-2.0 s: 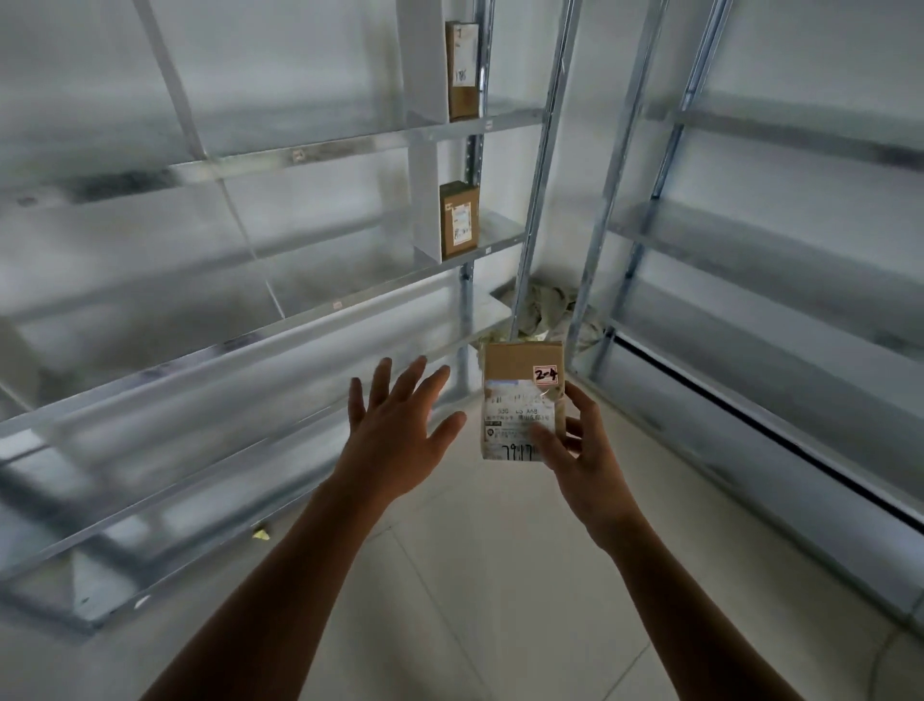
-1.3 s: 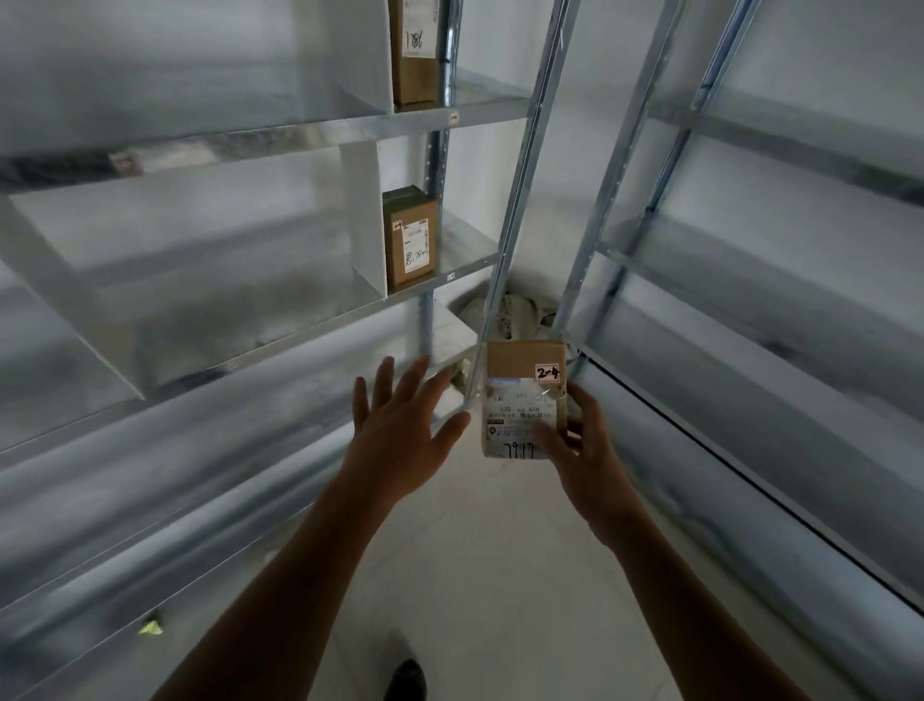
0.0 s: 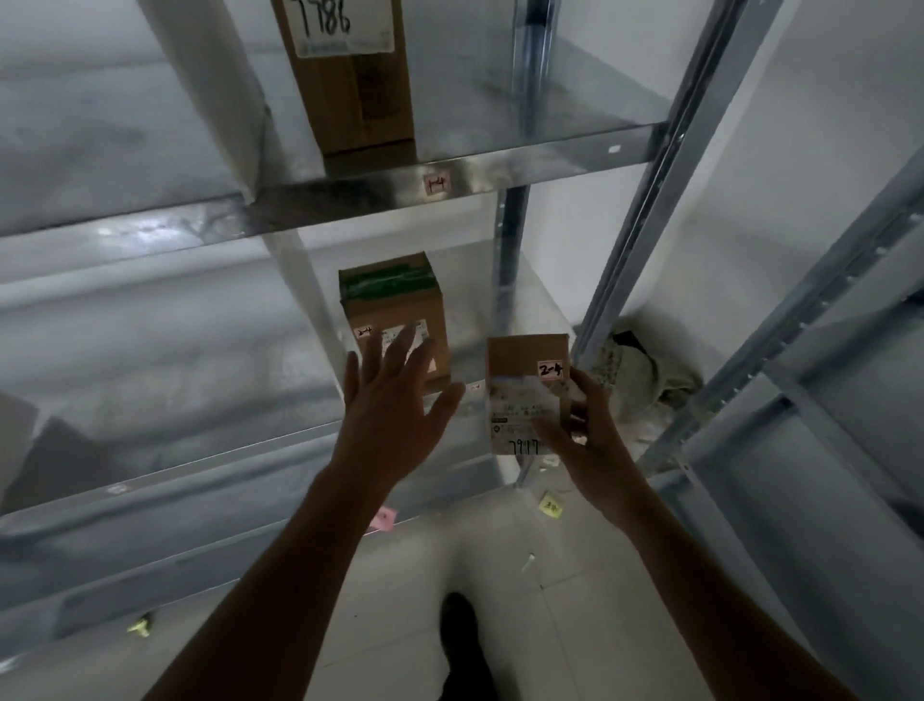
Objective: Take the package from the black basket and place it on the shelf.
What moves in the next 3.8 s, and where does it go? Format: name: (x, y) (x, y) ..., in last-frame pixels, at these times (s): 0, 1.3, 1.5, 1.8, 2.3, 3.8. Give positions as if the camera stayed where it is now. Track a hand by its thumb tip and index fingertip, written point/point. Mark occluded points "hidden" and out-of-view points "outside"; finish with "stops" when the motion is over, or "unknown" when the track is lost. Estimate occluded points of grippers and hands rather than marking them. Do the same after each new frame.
small cardboard box labeled 2-4: (528, 395) (479, 311) (473, 310) (470, 318) (472, 321) hidden
left hand: (457, 381)/(433, 336) (442, 311)/(413, 280) (418, 275)/(389, 254) (421, 280)/(397, 256) (422, 282)/(400, 257) unknown
right hand: (540, 422)/(560, 374) (475, 333)/(498, 274) (465, 303)/(471, 260) (456, 317)/(456, 279) (460, 315)/(456, 288) outside

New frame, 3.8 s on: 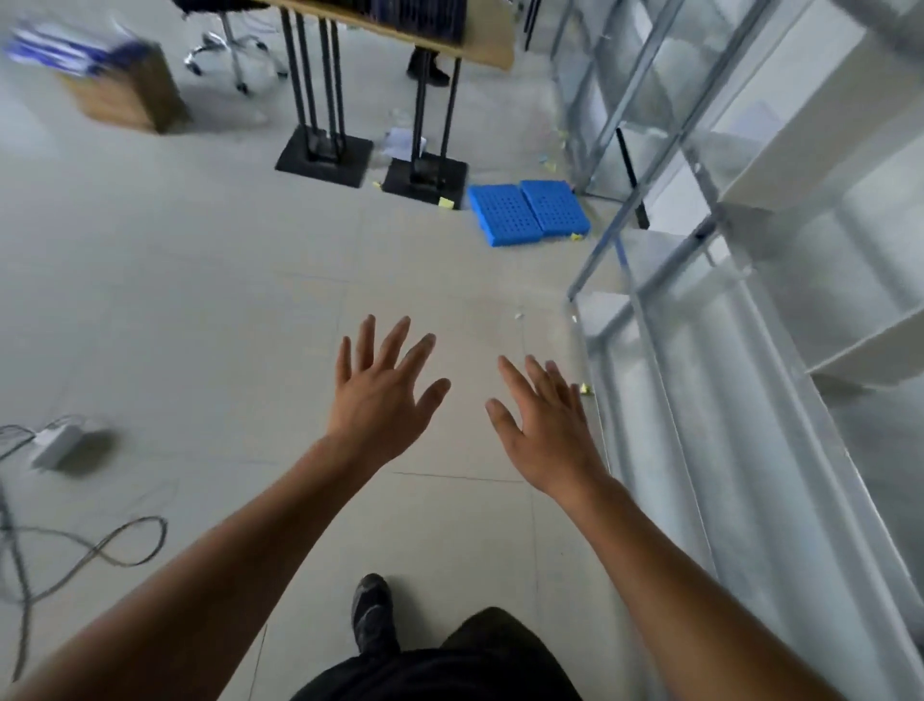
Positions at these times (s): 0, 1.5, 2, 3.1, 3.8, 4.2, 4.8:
left hand: (443, 380)/(426, 332) outside outside outside outside outside outside
right hand: (493, 399)/(503, 356) (223, 14)/(232, 0) outside outside outside stops

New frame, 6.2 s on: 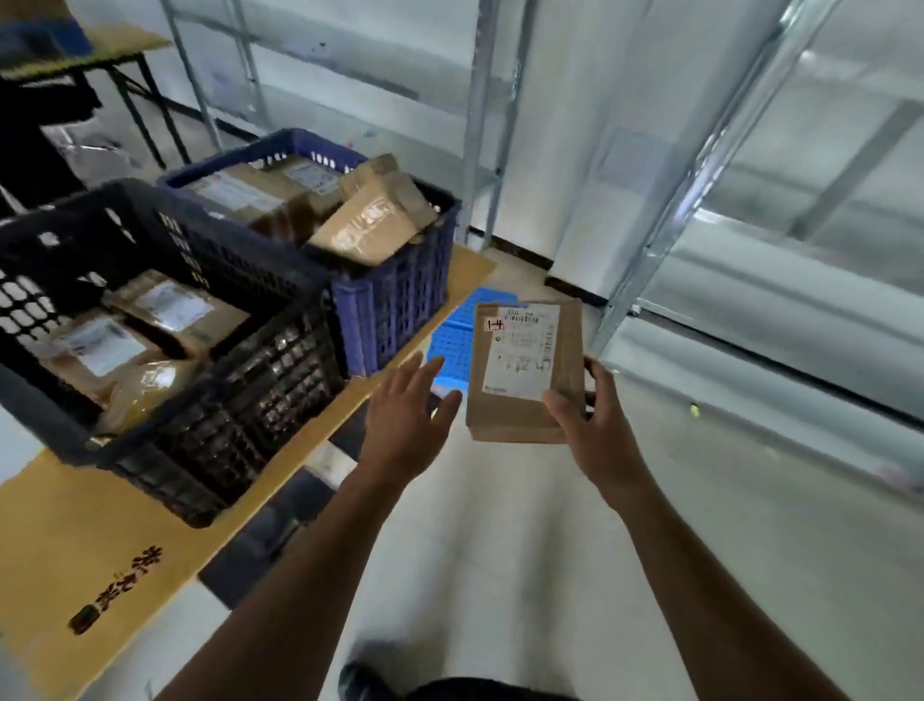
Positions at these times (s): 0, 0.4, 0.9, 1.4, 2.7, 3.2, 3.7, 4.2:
wide cardboard box labeled 1-4: (525, 370) (768, 494) outside outside outside outside outside outside
left hand: (455, 391)/(436, 355) (716, 501)/(690, 451) outside outside outside outside outside outside
right hand: (547, 392)/(574, 356) (868, 552)/(884, 514) outside outside outside outside outside outside

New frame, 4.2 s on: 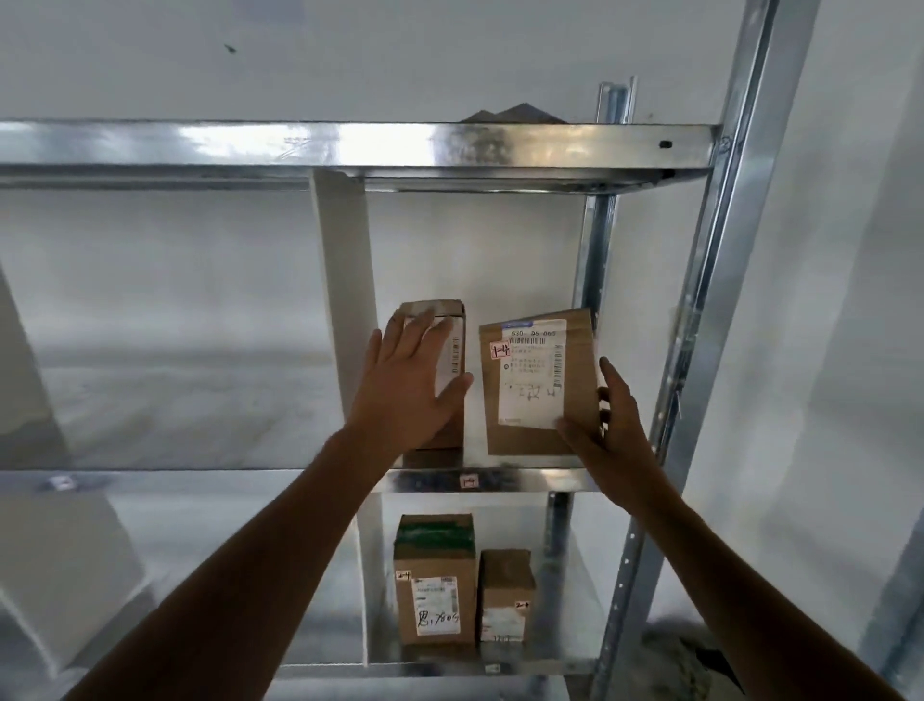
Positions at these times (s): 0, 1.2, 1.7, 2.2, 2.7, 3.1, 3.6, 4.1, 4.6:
wide cardboard box labeled 1-4: (540, 383) (515, 382) (484, 391) (484, 391) hidden hidden hidden hidden hidden
left hand: (468, 372)/(445, 317) (477, 361)/(462, 309) (454, 376)/(428, 312) outside unknown
right hand: (552, 415)/(580, 354) (511, 384)/(518, 326) (497, 382)/(502, 328) outside unknown

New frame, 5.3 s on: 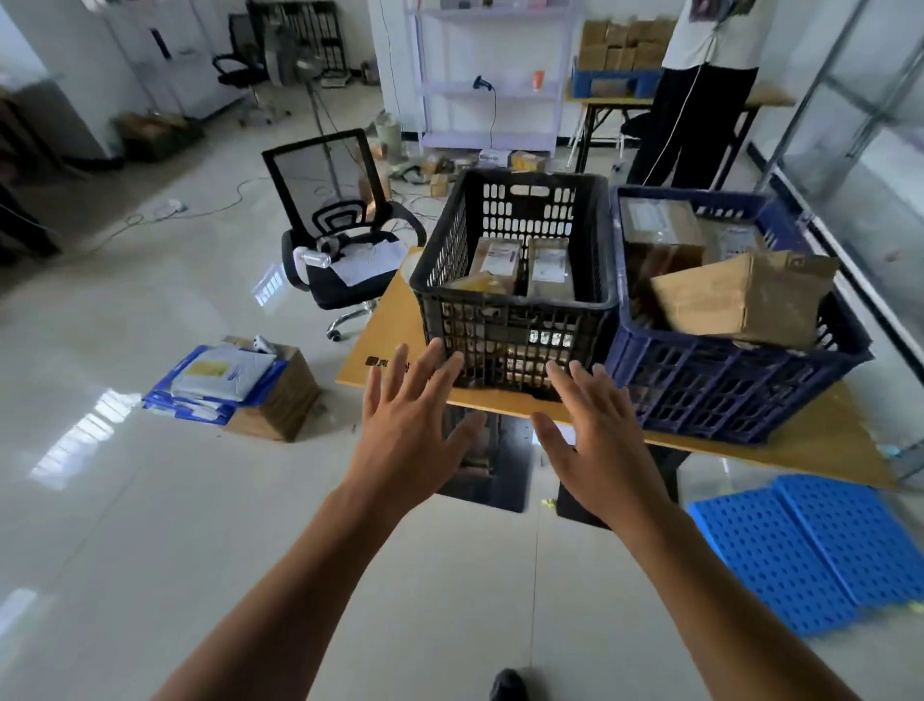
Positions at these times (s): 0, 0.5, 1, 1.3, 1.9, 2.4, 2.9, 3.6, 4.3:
cardboard box labeled 1-2: (495, 263) (495, 263) (495, 263) (495, 263) (495, 263) (498, 263) (514, 194) (528, 205) outside
left hand: (480, 408)/(459, 348) (483, 267)/(472, 236) (500, 238)/(497, 216) (512, 240)/(505, 222) (500, 273)/(485, 242) (499, 272)/(475, 255) (506, 196)/(490, 187) (484, 216)/(498, 178) outside/(757, 664)
right hand: (539, 413)/(555, 361) (527, 282)/(547, 258) (531, 240)/(550, 224) (534, 244)/(550, 231) (512, 268)/(526, 259) (513, 270)/(523, 264) (514, 207)/(540, 193) (508, 207)/(560, 202) outside

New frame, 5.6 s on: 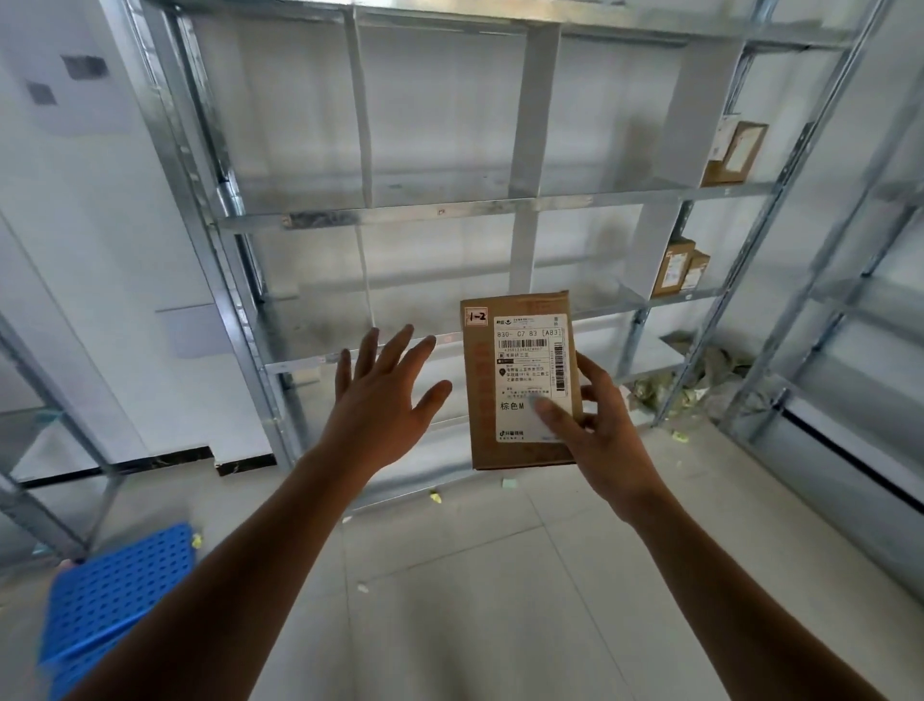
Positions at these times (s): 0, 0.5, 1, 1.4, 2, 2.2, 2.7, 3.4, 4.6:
cardboard box labeled 1-2: (521, 380) (535, 272) (515, 215) (459, 167) (425, 145) (422, 150) (420, 153) (424, 152) hidden
left hand: (446, 382)/(429, 336) (476, 290)/(455, 255) (482, 231)/(457, 205) (452, 187)/(436, 165) (426, 164)/(412, 139) (421, 173)/(406, 144) (417, 182)/(407, 154) (433, 242)/(413, 226) outside
right hand: (540, 401)/(564, 355) (547, 287)/(559, 261) (525, 226)/(533, 207) (468, 177)/(479, 162) (432, 159)/(444, 133) (425, 169)/(438, 136) (426, 182)/(434, 149) (440, 241)/(437, 219) outside

